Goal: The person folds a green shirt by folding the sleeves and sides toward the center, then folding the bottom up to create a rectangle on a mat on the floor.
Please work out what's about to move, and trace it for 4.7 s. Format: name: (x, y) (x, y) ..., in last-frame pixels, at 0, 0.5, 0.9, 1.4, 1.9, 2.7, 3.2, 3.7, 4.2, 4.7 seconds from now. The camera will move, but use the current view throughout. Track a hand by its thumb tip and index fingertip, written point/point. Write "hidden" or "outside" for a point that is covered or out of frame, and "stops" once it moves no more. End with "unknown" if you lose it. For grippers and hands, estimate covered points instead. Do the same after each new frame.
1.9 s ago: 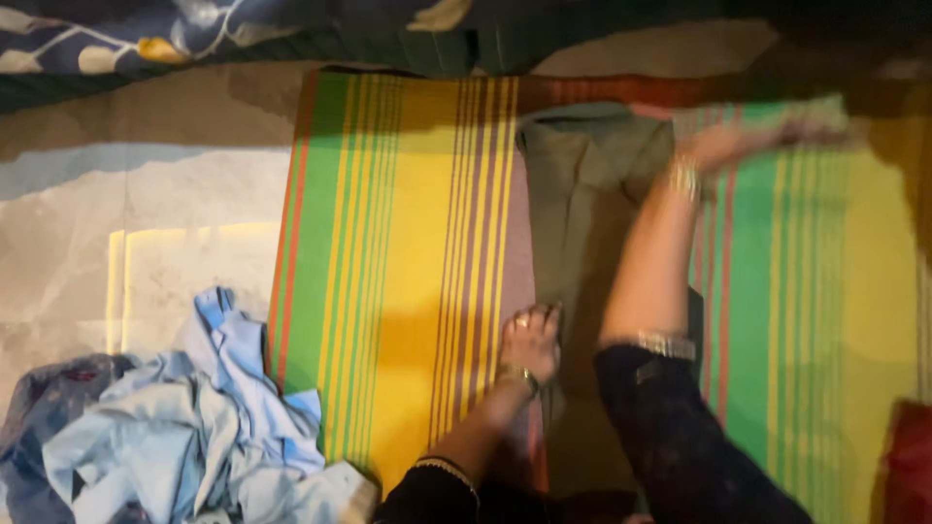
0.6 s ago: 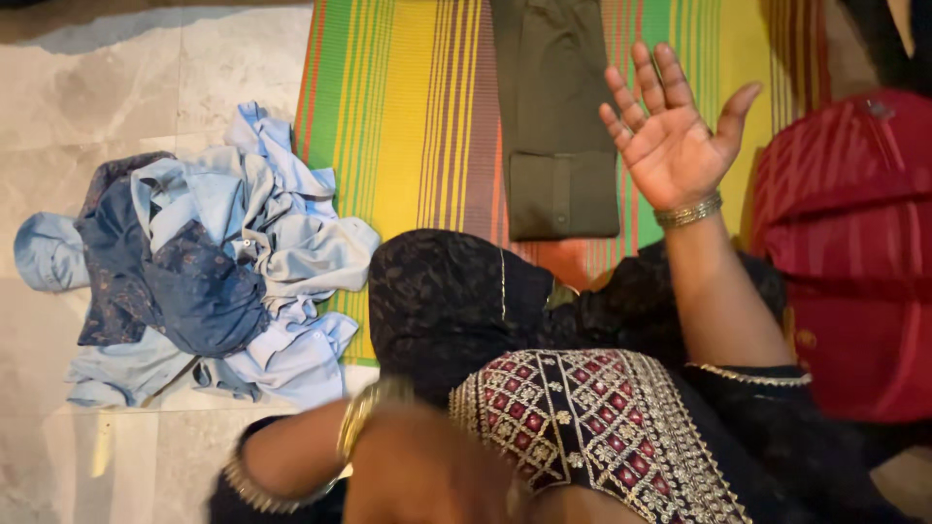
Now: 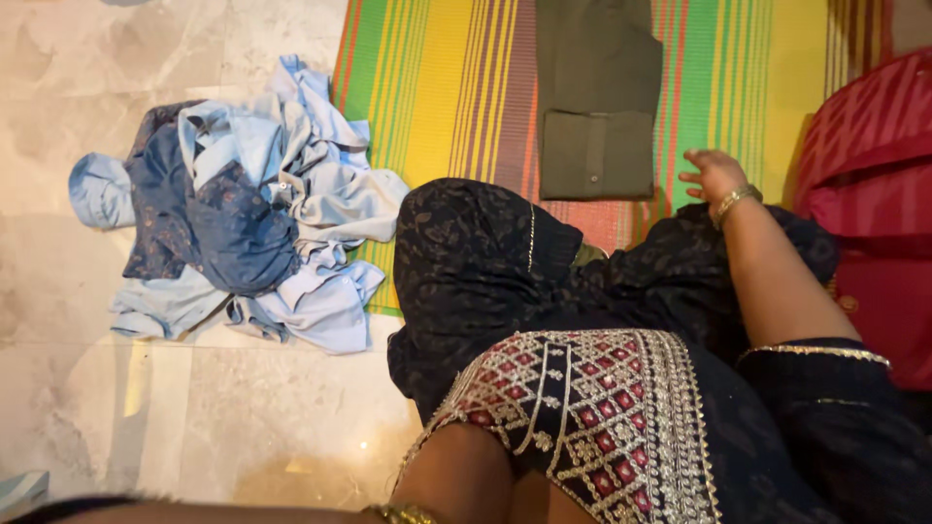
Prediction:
olive green button-up shirt: (599, 70) (599, 70) (599, 70) (599, 70) (585, 86) (580, 80) (583, 86) (580, 90) (576, 95) (578, 99)
left hand: (288, 219)/(283, 191) (240, 194)/(229, 179) (247, 191)/(235, 182) (513, 147)/(514, 143) (532, 177)/(524, 193) (528, 187)/(521, 195) (530, 201)/(517, 191) (533, 180)/(529, 178) (535, 152)/(529, 162) (532, 148)/(525, 157)
right hand: (693, 153)/(690, 153) (659, 159)/(652, 164) (632, 180)/(636, 173) (635, 177)/(649, 172) (627, 170)/(642, 169) (622, 187)/(634, 198) (640, 213)/(642, 207) (630, 171)/(639, 168) (624, 162)/(633, 166) (627, 149)/(633, 159)

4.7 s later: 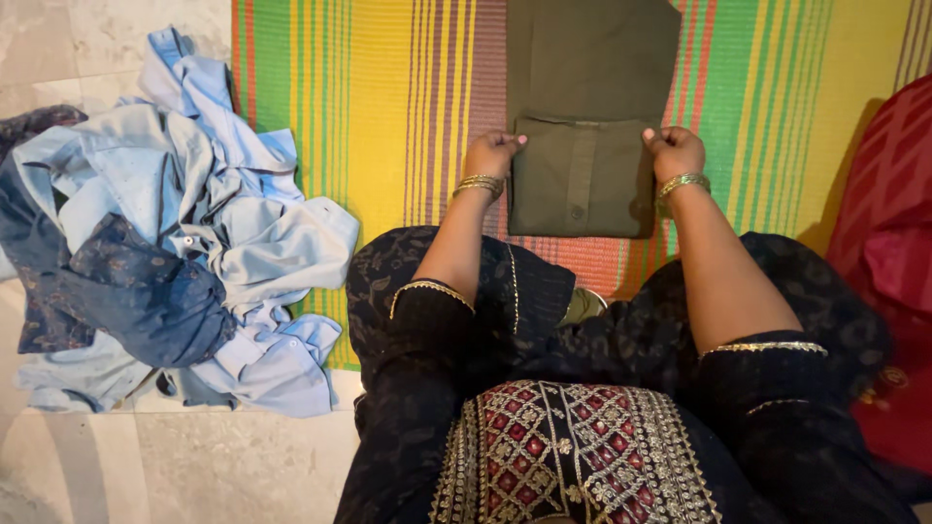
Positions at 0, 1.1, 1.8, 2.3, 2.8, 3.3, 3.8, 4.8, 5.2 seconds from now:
left hand: (525, 138)/(516, 146) (541, 119)/(523, 119) (534, 101)/(524, 108) (562, 141)/(560, 121) (549, 144)/(552, 107) (521, 151)/(504, 109) (522, 162)/(510, 137) (537, 162)/(528, 149) (529, 197)/(554, 162)
right hand: (646, 131)/(652, 142) (630, 127)/(644, 126) (637, 109)/(641, 108) (627, 119)/(621, 124) (671, 109)/(663, 110) (668, 156)/(662, 164) (582, 249)/(607, 250) (622, 173)/(627, 156) (628, 221)/(607, 151)

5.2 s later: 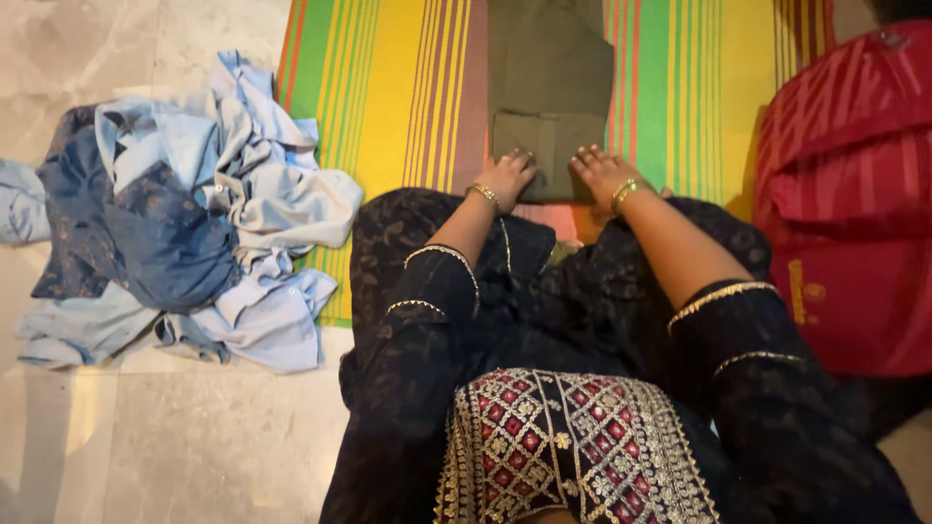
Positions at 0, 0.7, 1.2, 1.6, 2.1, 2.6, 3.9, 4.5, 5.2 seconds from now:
olive green button-up shirt: (550, 79) (559, 61) (559, 64) (561, 67) (557, 68) (552, 78) (536, 101) (542, 101) (531, 94)
left hand: (512, 198)/(533, 169) (475, 198)/(513, 145) (474, 158)/(517, 137) (489, 164)/(515, 136) (492, 161)/(512, 138) (488, 164)/(500, 152) (502, 165)/(488, 159) (501, 167)/(490, 170) (521, 145)/(506, 116)
right hand: (596, 216)/(574, 158) (621, 206)/(587, 140) (612, 172)/(587, 145) (613, 157)/(587, 139) (611, 154)/(587, 137) (622, 186)/(587, 152) (592, 158)/(600, 174) (605, 159)/(614, 165) (564, 147)/(583, 120)

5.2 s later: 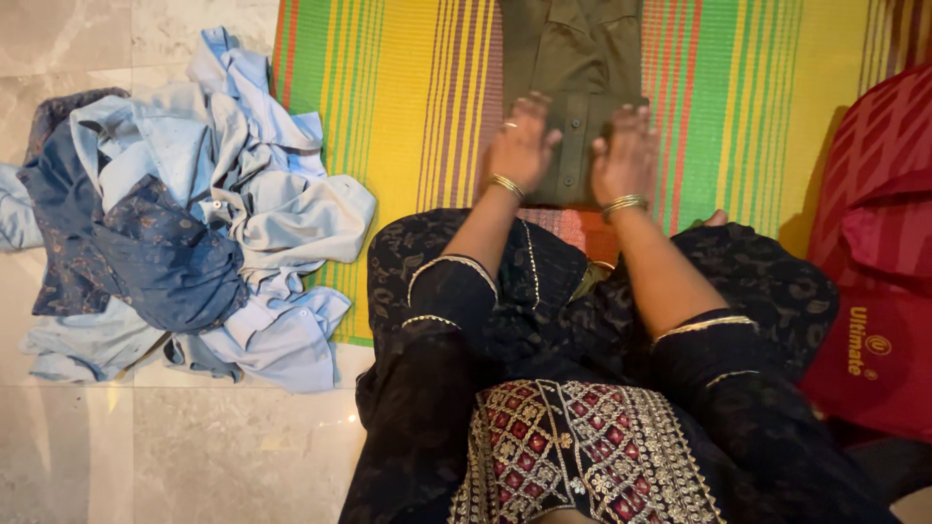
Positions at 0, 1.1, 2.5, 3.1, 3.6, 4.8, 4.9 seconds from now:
olive green button-up shirt: (572, 84) (574, 73) (577, 79) (568, 73) (568, 73) (559, 70) (559, 71)
left hand: (554, 135)/(538, 100) (580, 144)/(580, 105) (673, 233)/(685, 222) (700, 279)/(675, 259) (680, 260)/(658, 247) (507, 126)/(499, 135) (508, 128)/(500, 143)
right hand: (603, 139)/(626, 108) (582, 127)/(597, 86) (577, 132)/(594, 100) (576, 166)/(596, 127) (579, 172)/(594, 132) (618, 130)/(633, 132) (614, 130)/(631, 133)

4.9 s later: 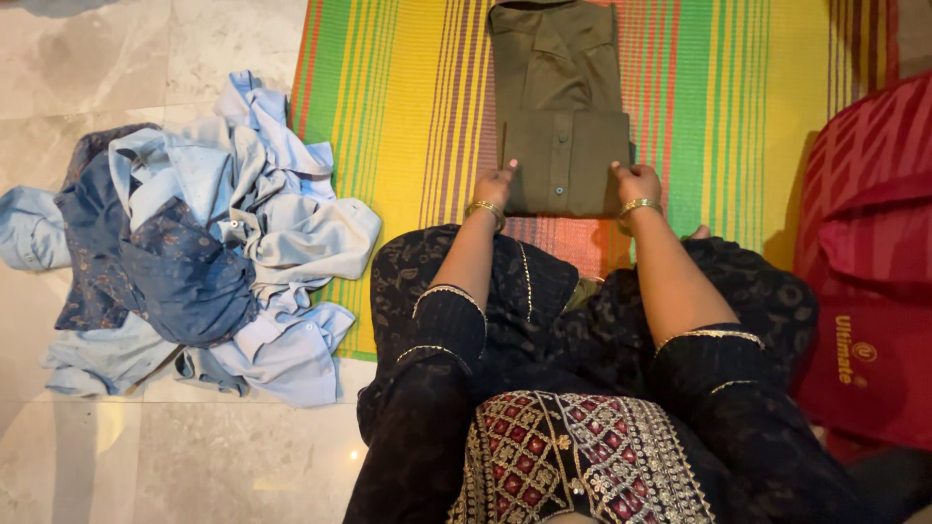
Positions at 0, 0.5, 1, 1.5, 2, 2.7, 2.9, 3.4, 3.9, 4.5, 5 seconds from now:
olive green button-up shirt: (561, 109) (546, 114) (547, 115) (550, 113) (543, 115) (542, 117) (543, 120) (552, 121) (571, 121) stops
left hand: (515, 163)/(508, 177) (511, 179)/(506, 191) (485, 168)/(482, 171) (490, 162)/(487, 169) (504, 167)/(488, 170) (503, 163)/(482, 164) (508, 169)/(484, 166) (522, 179)/(497, 164) (511, 184)/(498, 182) (560, 183)/(555, 150) (561, 183)/(547, 144)
right hand: (614, 162)/(631, 165) (596, 170)/(605, 165) (605, 163)/(639, 148) (598, 166)/(626, 154) (598, 169)/(600, 160) (591, 160)/(587, 162) (594, 159)/(587, 164) (607, 162)/(627, 146) (620, 164)/(625, 164) (569, 173)/(580, 142) (561, 158)/(590, 121)

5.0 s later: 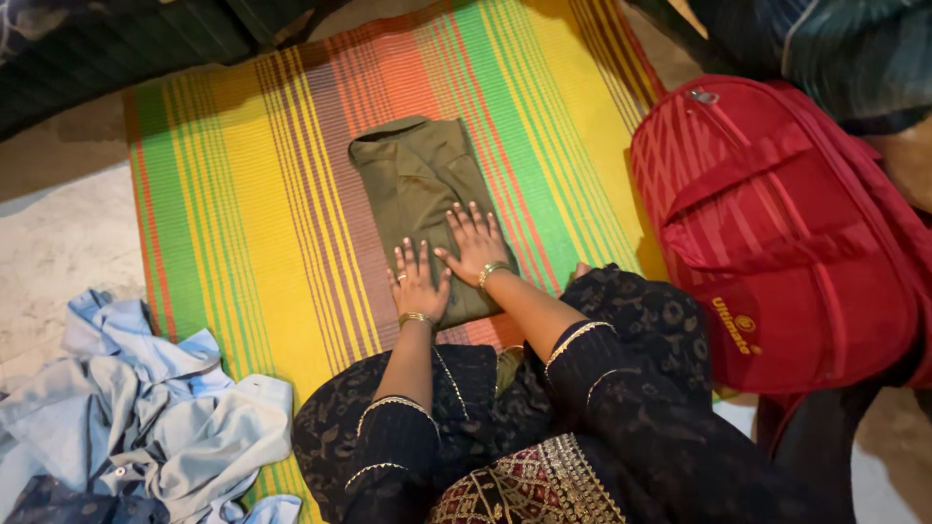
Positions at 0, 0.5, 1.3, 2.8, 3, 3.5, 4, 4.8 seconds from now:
left hand: (448, 272)/(423, 242) (450, 269)/(410, 243) (434, 291)/(390, 280) (424, 294)/(408, 289) (422, 295)/(409, 289) (422, 297)/(411, 293) (423, 293)/(404, 289) (415, 283)/(398, 284)
right hand: (438, 252)/(451, 210) (437, 252)/(454, 209) (481, 286)/(499, 245) (490, 263)/(505, 254) stops

